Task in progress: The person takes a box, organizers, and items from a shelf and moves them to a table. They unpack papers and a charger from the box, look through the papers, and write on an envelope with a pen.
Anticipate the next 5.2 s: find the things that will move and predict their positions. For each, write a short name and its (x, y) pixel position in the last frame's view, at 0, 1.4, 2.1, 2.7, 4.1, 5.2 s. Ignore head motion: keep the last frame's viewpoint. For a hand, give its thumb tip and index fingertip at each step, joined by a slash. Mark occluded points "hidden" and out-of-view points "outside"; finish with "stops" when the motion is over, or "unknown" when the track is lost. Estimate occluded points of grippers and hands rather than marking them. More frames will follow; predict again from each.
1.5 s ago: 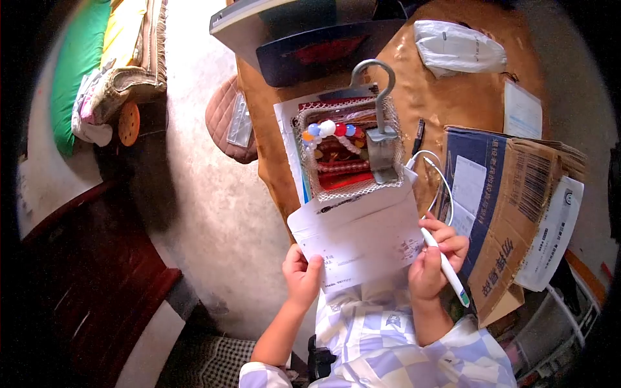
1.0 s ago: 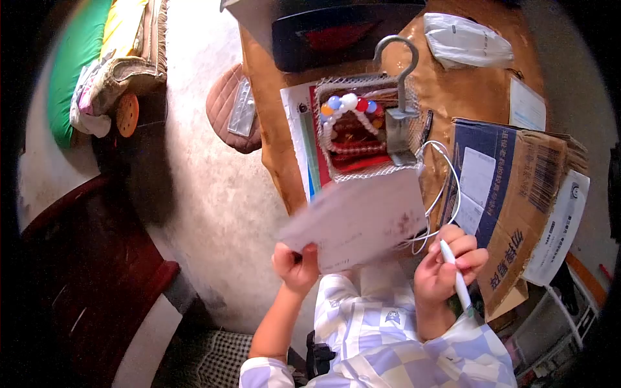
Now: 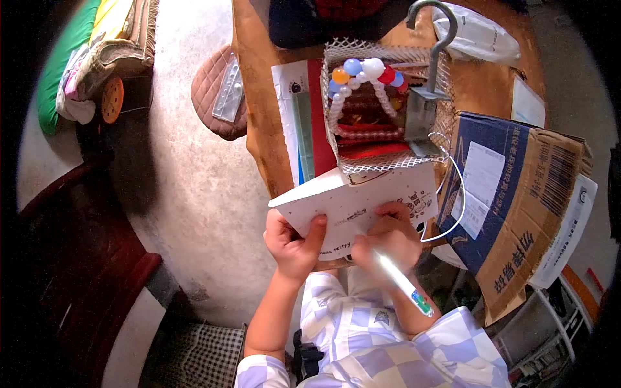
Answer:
left hand: (323, 216)/(301, 209) (326, 226)/(298, 198) (323, 226)/(298, 201) (323, 229)/(296, 202) (323, 226)/(297, 200) (310, 225)/(302, 220)
right hand: (361, 234)/(371, 236) (367, 228)/(378, 230) (365, 230)/(381, 233) (373, 227)/(383, 232) (367, 237)/(371, 237) (362, 234)/(378, 235)

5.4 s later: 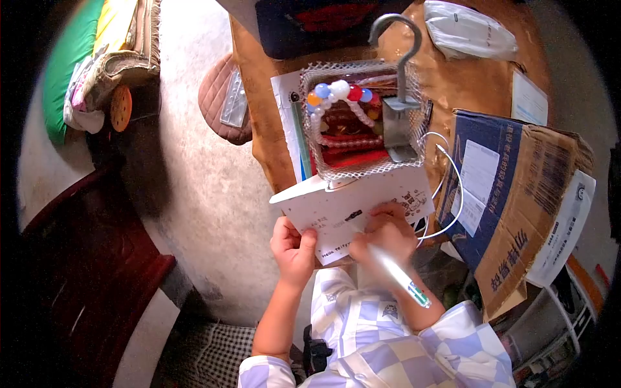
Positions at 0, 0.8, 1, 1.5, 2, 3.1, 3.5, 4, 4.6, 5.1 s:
white cartoon-printed envelope: (352, 211) (331, 272) (379, 231) (363, 212) (358, 213) (355, 214) (362, 226) (367, 287) (252, 373) (343, 238)
white pen with green end: (402, 277) (373, 330) (435, 330) (435, 287) (422, 293) (439, 273) (443, 292) (450, 341) outside outside
left hand: (311, 226)/(305, 225) (326, 339)/(312, 285) (364, 318)/(358, 299) (333, 267)/(345, 260) (337, 270)/(345, 258) (353, 284)/(353, 267) (348, 300)/(352, 292) (325, 368)/(294, 368) outside (349, 286)/(369, 268)
right hand: (358, 235)/(372, 233) (358, 333)/(370, 323) (414, 284)/(409, 256) (423, 259)/(445, 245) (415, 263)/(440, 252) (426, 238)/(444, 224) (427, 256)/(448, 242) (422, 318)/(441, 294) outside outside

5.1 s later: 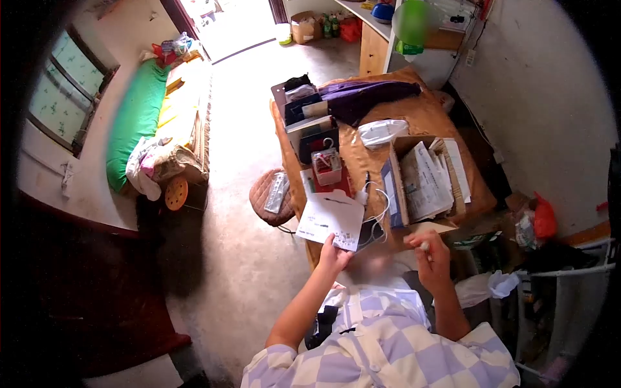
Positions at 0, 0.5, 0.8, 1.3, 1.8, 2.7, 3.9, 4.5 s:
white cartoon-printed envelope: (331, 219) (348, 210) (348, 210) (348, 211) (347, 214) (347, 216) (368, 213) (352, 239)
white pen with green end: (425, 246) (465, 174) (443, 169) (445, 183) (360, 150) (352, 162) stops
left hand: (334, 232)/(344, 229) (354, 239)/(365, 242) (319, 243)/(331, 242) (320, 214)/(322, 215) (321, 226)/(316, 222) (324, 223)/(318, 223) (337, 223)/(337, 211) (328, 226)/(329, 223)
right hand: (417, 245)/(418, 242) (474, 172)/(455, 189) (466, 167)/(447, 171) (483, 170)/(464, 180) (362, 140)/(366, 143) (359, 144)/(356, 149) (390, 191)/(391, 185) (367, 219)/(362, 207)

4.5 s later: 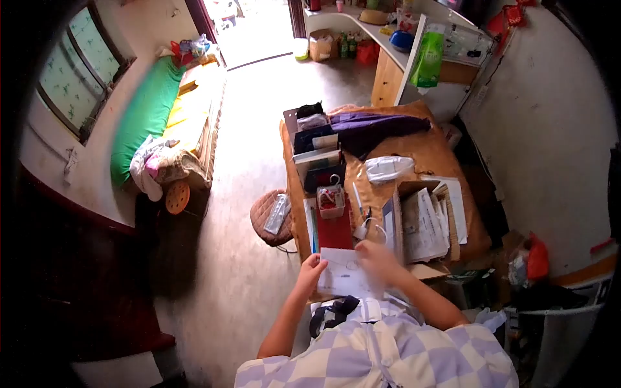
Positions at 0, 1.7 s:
white cartoon-printed envelope: (347, 273) (266, 217)
left hand: (326, 261)/(327, 258) (264, 258)/(262, 262)
right hand: (365, 260)/(361, 248) (390, 330)/(393, 331)

